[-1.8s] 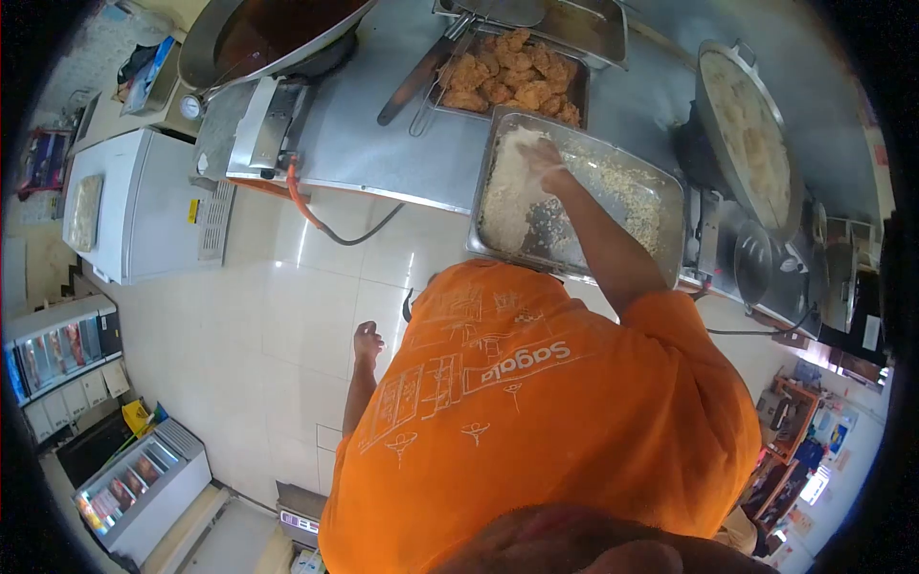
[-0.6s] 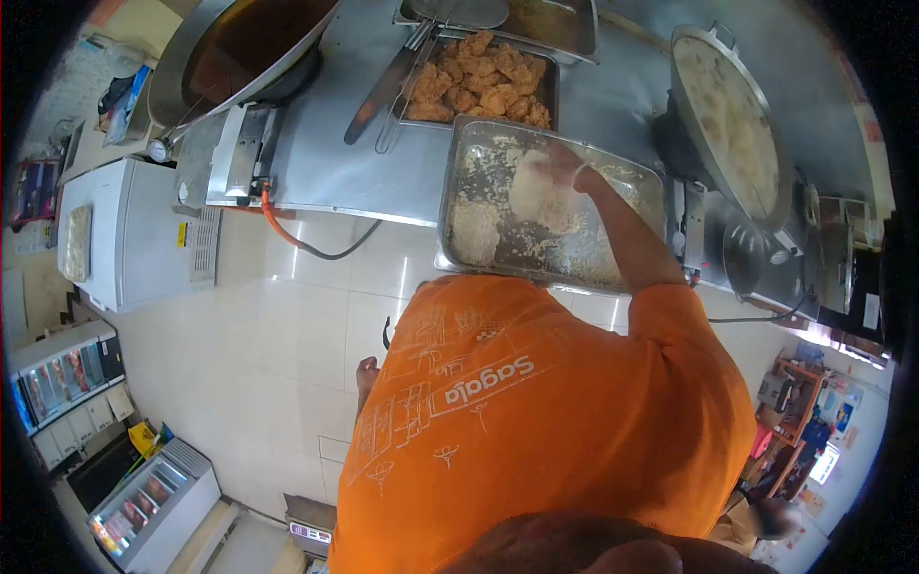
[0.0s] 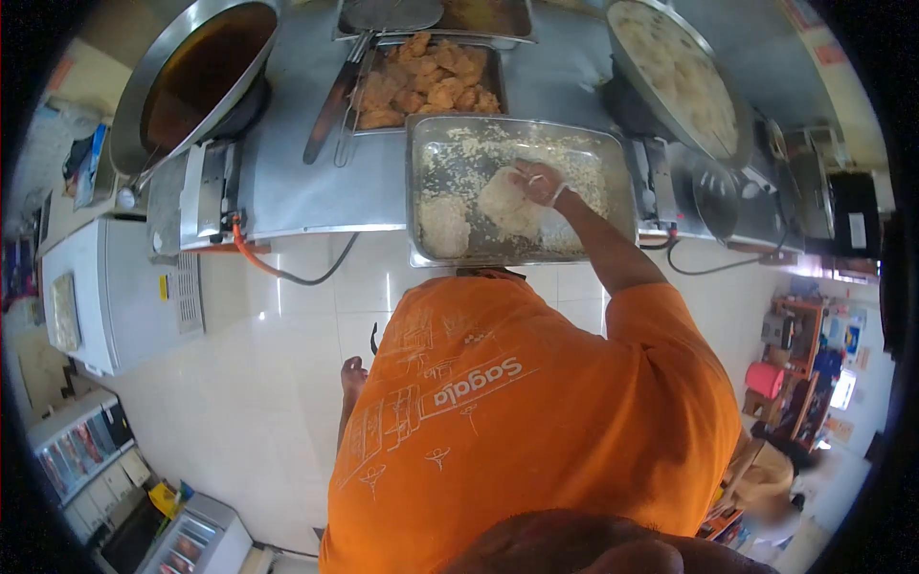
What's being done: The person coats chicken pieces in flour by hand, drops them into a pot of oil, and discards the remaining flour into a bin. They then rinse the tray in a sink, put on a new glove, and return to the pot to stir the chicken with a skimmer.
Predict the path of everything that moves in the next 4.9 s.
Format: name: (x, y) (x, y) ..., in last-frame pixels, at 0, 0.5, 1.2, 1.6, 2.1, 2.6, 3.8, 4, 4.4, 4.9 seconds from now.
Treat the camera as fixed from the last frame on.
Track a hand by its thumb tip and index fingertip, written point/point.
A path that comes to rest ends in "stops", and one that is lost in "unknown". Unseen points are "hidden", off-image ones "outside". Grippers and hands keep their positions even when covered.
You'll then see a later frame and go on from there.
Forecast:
large floured chicken portion: (510, 204) (537, 205) (735, 76) (674, 78) hidden hidden hidden hidden hidden hidden
left hand: (356, 358)/(356, 356) (339, 348)/(341, 345) (417, 338)/(414, 336) (445, 361)/(442, 360) (433, 372)/(432, 371) (365, 379)/(365, 376) (360, 371)/(362, 370) (371, 364)/(372, 363) (373, 369)/(373, 365) (364, 358)/(365, 356)
right hand: (518, 181)/(515, 164) (538, 181)/(545, 171) (732, 50)/(734, 36) (680, 56)/(671, 35) (704, 20)/(698, 8) (538, 150)/(523, 128) (455, 200)/(450, 190) (446, 212)/(446, 197) (445, 219)/(445, 202) (454, 240)/(446, 222)

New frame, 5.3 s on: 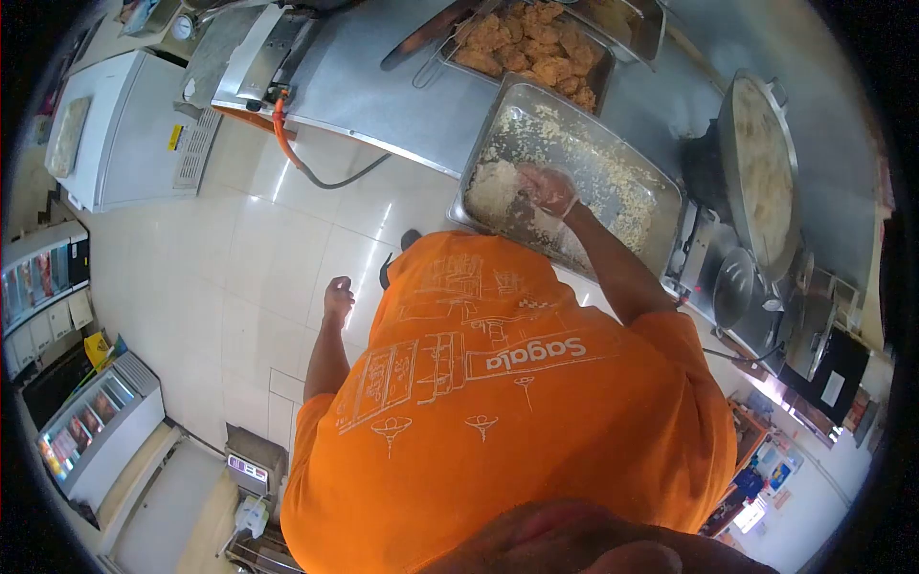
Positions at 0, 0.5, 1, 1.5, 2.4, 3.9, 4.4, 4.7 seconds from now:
bunch of floured chicken pieces: (537, 212) (527, 213) (535, 213) (548, 196) (544, 205) (761, 165) hidden hidden
left hand: (348, 283)/(349, 281) (353, 289)/(354, 287) (355, 292)/(357, 289) (348, 291)/(350, 288) (358, 281)/(359, 280) (421, 311)/(420, 307) (387, 302)/(388, 299) (338, 294)/(341, 290)
right hand: (524, 190)/(521, 169) (499, 172)/(504, 157) (504, 196)/(498, 180) (570, 177)/(568, 162) (550, 183)/(560, 166) (769, 159)/(767, 146) (847, 160)/(848, 145) (614, 145)/(612, 134)

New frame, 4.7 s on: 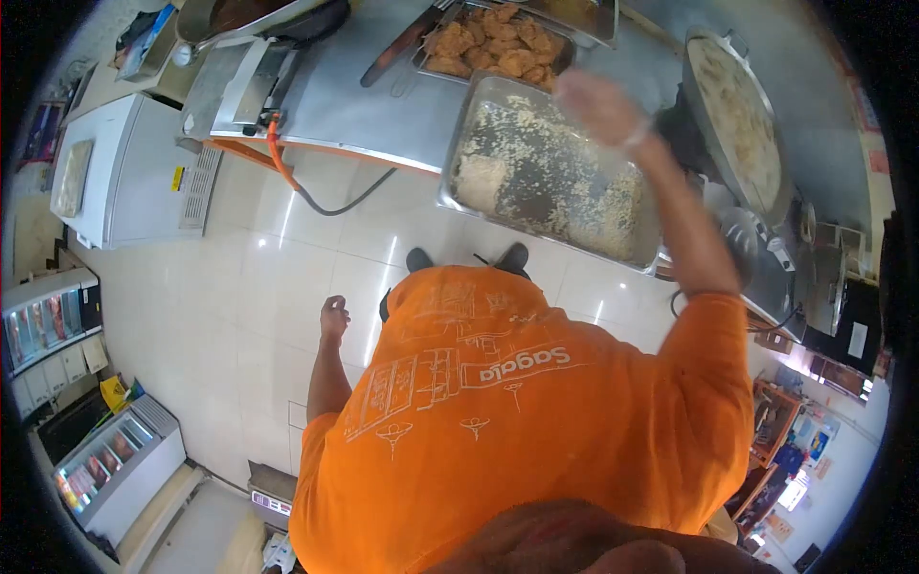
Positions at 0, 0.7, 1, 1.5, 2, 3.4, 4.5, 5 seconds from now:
large steel breading tray: (553, 172) (553, 172) (553, 172) (553, 172) (553, 172) (558, 175) (307, 237) (238, 270)
small floured chicken piece: (480, 181) (512, 175) (691, 171) (793, 127) hidden hidden hidden hidden
left hand: (343, 303)/(345, 300) (347, 323)/(349, 325) (350, 285)/(350, 280) (437, 288)/(434, 288) (430, 369)/(427, 366) (464, 148)/(452, 160) (283, 364)/(293, 358) (271, 392)/(279, 383)
right hand: (572, 101)/(570, 94) (517, 182)/(520, 175) (708, 175)/(705, 157) (804, 121)/(810, 116) (769, 82)/(773, 80) (663, 231)/(666, 235) (357, 191)/(366, 186) (228, 206)/(232, 204)

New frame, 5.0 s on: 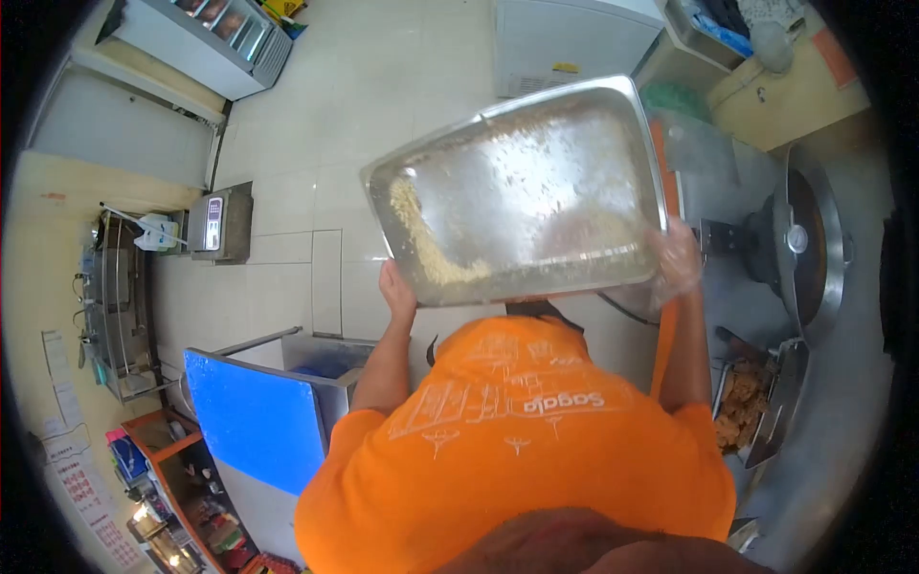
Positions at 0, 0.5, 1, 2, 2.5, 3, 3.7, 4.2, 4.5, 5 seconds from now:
large steel breading tray: (520, 194) (536, 125) (599, 77) (690, 104) (657, 99) (671, 104) (676, 97) (689, 96) (693, 108) (686, 112)
left hand: (391, 272)/(402, 275) (404, 162)/(413, 174) (487, 22)/(484, 35) (685, 40)/(676, 48) (677, 62)/(663, 68) (670, 71)/(671, 78) (663, 50)/(662, 57) (695, 61)/(696, 69) (697, 67)/(701, 73) (692, 77)/(688, 76)
right hand: (653, 237)/(648, 232) (661, 152)/(658, 146) (693, 112)/(696, 118) (713, 105)/(714, 122) (692, 89)/(694, 107) (711, 71)/(711, 80) (676, 95)/(680, 100) (707, 85)/(711, 95) (705, 96)/(707, 104) (688, 96)/(691, 105)

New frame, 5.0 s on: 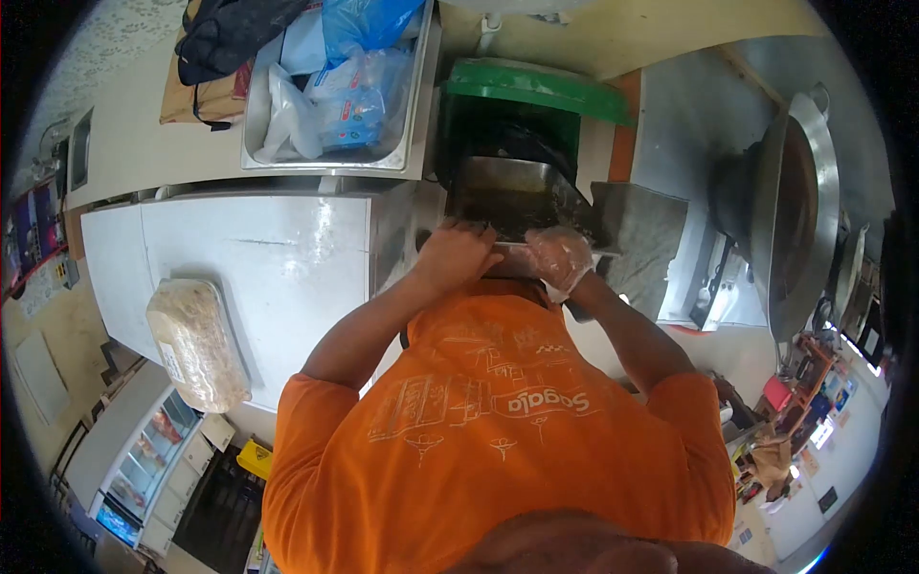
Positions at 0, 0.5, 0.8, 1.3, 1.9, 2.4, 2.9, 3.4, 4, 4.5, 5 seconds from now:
large steel breading tray: (520, 215) (512, 201) (499, 198) (504, 197) (500, 211) (499, 217) (498, 223) (491, 216) stops
left hand: (500, 252)/(486, 240) (505, 275)/(498, 266) (481, 280)/(487, 272) (500, 288)/(498, 281) (493, 293)/(496, 284) (480, 300)/(485, 291) (475, 303)/(482, 296) (471, 292)/(476, 285) (463, 286)/(470, 281) stops
right hand: (527, 255)/(537, 248) (526, 183)/(530, 181) (504, 187)/(507, 183) (474, 165)/(469, 164) (521, 168)/(526, 169) (460, 188)/(462, 183) (465, 286)/(466, 288) (455, 238)/(451, 239) (463, 241)/(461, 244) (459, 248)/(453, 248) (506, 249)/(499, 249)

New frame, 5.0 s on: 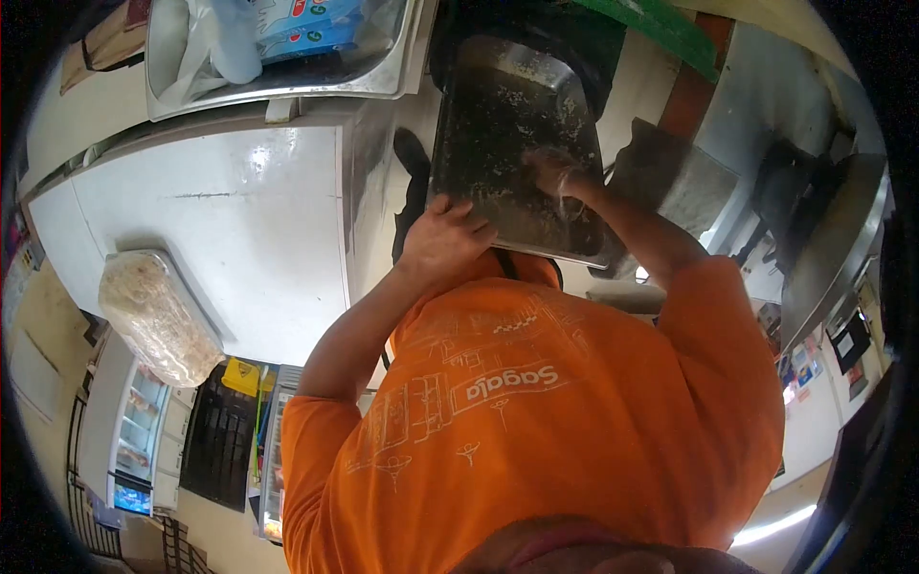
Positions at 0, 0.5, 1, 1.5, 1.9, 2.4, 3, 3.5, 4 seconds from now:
left hand: (475, 240)/(477, 236) (470, 232)/(474, 229) (477, 238)/(483, 232) (477, 235)/(483, 227) (484, 235)/(488, 228) (487, 241)/(485, 238) (496, 250)/(498, 242) (505, 254)/(504, 249) (500, 266)/(505, 259)
right hand: (520, 183)/(511, 180) (535, 170)/(535, 170) (569, 206)/(567, 204) (553, 214)/(547, 211) (488, 213)/(482, 210) (509, 201)/(502, 200) (545, 118)/(547, 114) (460, 68)/(462, 66) (522, 51)/(527, 49)

